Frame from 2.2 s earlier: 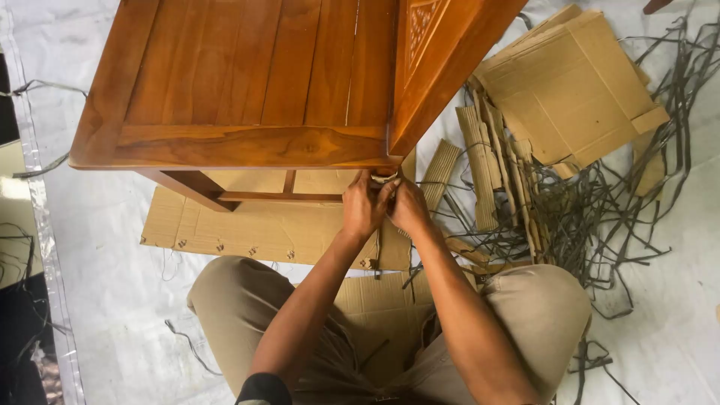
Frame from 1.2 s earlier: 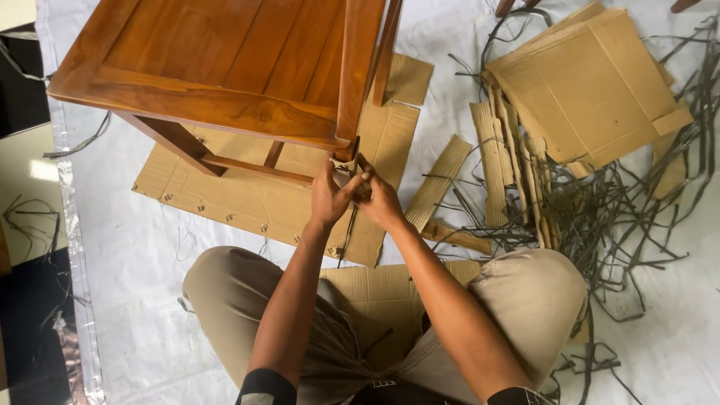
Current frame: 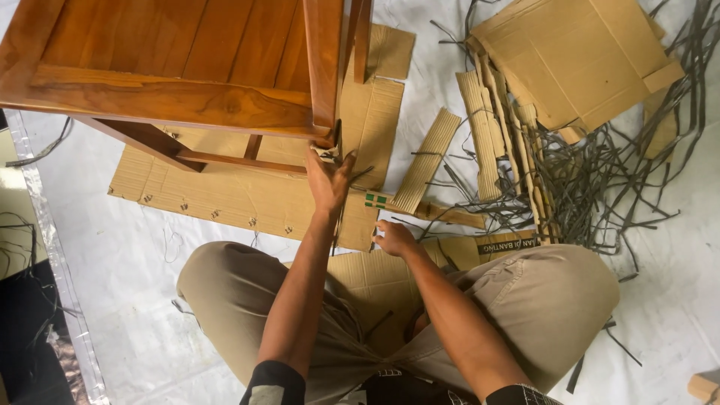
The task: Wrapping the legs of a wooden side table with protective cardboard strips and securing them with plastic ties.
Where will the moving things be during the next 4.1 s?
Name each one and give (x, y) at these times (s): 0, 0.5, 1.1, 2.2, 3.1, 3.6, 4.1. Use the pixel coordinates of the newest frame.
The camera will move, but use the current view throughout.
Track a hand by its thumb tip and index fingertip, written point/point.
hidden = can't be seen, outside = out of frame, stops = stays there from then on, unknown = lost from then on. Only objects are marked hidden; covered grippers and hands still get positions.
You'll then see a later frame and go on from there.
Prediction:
black plastic tie with pale tip: (406, 223) (406, 223) (418, 224) (412, 222) (444, 214) (401, 213) (374, 188)
left hand: (357, 157)/(318, 138) (369, 216)/(357, 207) (408, 238)/(407, 230) (405, 225)/(405, 222) (411, 230)/(412, 227) (402, 210)/(401, 207) (368, 194)/(368, 195)
right hand: (376, 239)/(376, 226) (387, 240)/(387, 229) (431, 231)/(436, 222) (424, 226)/(421, 225) (480, 227)/(476, 223) (395, 224)/(395, 216) (381, 175)/(383, 174)

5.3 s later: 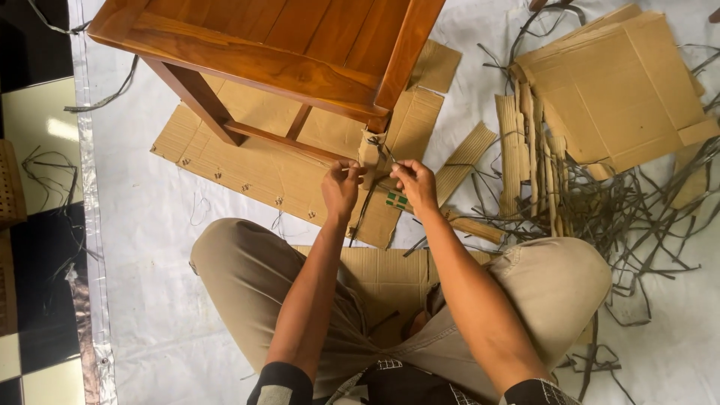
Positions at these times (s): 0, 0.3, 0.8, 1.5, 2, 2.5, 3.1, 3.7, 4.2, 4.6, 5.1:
black plastic tie with pale tip: (380, 156) (382, 165) (373, 175) (380, 175) (382, 176) (381, 168) (377, 169) (380, 164) (377, 168) (381, 164) (384, 162)
left hand: (357, 165)/(360, 166) (365, 167)/(367, 169) (372, 170)/(370, 173) (381, 172)/(379, 173) (384, 176)/(381, 176) (385, 184)/(384, 178) (381, 174)/(379, 179) (370, 166)/(378, 168) (380, 180)/(377, 174) (379, 177)/(374, 180) (377, 183)/(375, 182)
right hand: (394, 167)/(394, 164) (387, 176)/(387, 175) (376, 183)/(375, 177) (383, 181)/(380, 178) (393, 181)/(389, 178) (382, 167)/(386, 164) (387, 174)/(381, 170) (383, 171)/(388, 167) (385, 175)/(381, 170) (396, 167)/(397, 164) (399, 159)/(403, 156)

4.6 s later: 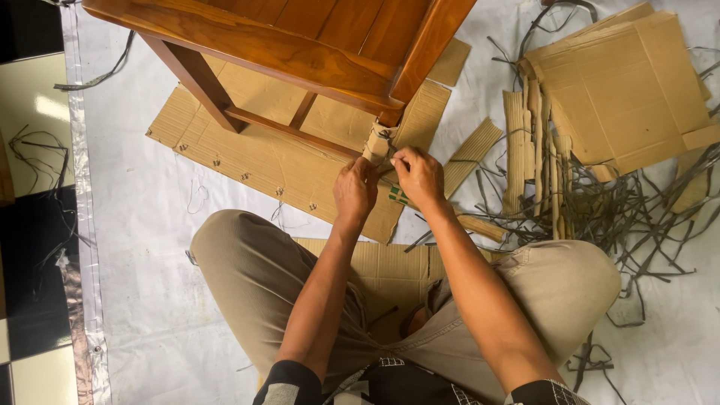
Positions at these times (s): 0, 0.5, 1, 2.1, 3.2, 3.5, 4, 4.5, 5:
right hand: (395, 161)/(396, 157) (398, 153)/(402, 149) (390, 167)/(390, 163) (388, 164)/(387, 161) (387, 165)/(389, 161) (390, 164)/(386, 160) (389, 168)/(385, 161) (387, 168)/(382, 162) (393, 163)/(393, 159)

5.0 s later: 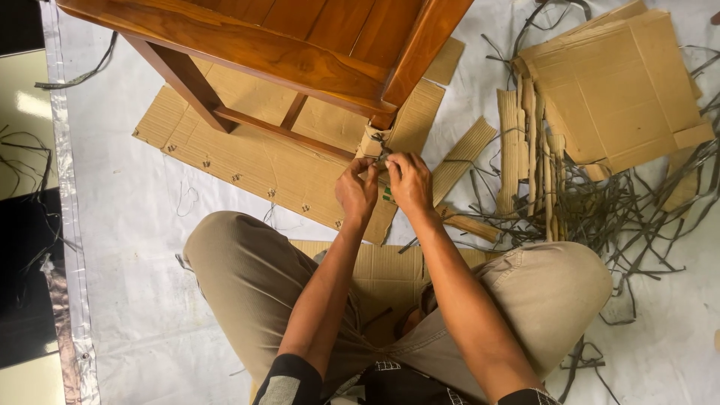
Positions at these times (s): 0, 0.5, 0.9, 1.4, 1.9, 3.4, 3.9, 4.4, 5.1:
black plastic tie: hidden hidden hidden (419, 237) (449, 214) (391, 210) (392, 161) (385, 158) (375, 168)
left hand: (372, 166)/(373, 166) (375, 167)/(375, 169) (379, 165)/(377, 173) (402, 209)/(396, 212) (417, 236)/(415, 235) (398, 200)/(396, 203) (354, 161)/(352, 140) (351, 152)/(358, 119) (355, 170)/(352, 174)
right hand: (389, 162)/(389, 158) (392, 155)/(394, 156) (399, 159)/(400, 158) (432, 199)/(434, 197) (481, 220)/(488, 218) (397, 188)/(396, 188) (396, 157)/(396, 150) (391, 154)/(386, 147) (392, 162)/(394, 161)

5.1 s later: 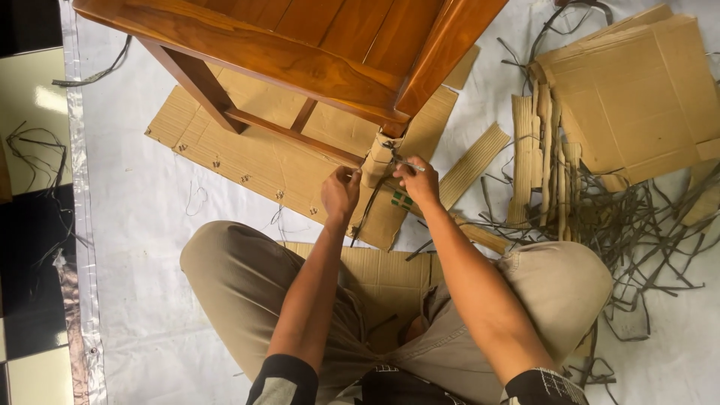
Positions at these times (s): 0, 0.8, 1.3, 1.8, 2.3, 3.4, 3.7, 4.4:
black plastic tie: (380, 173) (376, 196) (377, 198) (379, 193) (375, 188) (372, 180) (373, 187) (377, 180)
left hand: (360, 174)/(357, 178) (371, 189)/(370, 190) (380, 189)/(377, 189) (378, 197)/(377, 192) (375, 197)/(373, 195) (373, 185)/(375, 186) (374, 195)/(373, 189) (366, 192)/(366, 193)
right hand: (397, 167)/(399, 166) (382, 195)/(380, 194) (382, 207)/(378, 200) (385, 197)/(383, 189) (386, 194)/(375, 188) (382, 191)/(378, 186) (381, 194)/(376, 190) (394, 175)/(394, 175)

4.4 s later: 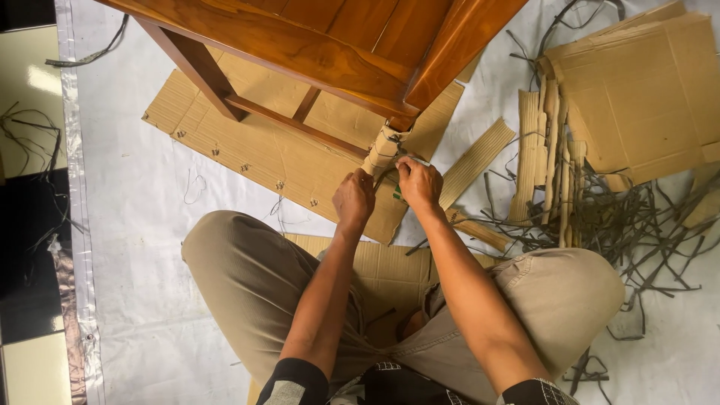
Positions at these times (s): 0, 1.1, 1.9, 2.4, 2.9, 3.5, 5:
left hand: (369, 181)/(369, 183) (365, 183)/(367, 181) (381, 178)/(378, 177) (376, 170)/(376, 174) (377, 173)/(376, 175) (378, 174)/(378, 173) (380, 171)/(380, 168)
right hand: (398, 165)/(397, 165) (393, 172)/(393, 168) (381, 174)/(380, 170) (385, 176)/(381, 174) (388, 175)/(389, 173) (385, 175)/(380, 167) (378, 177)/(379, 180)

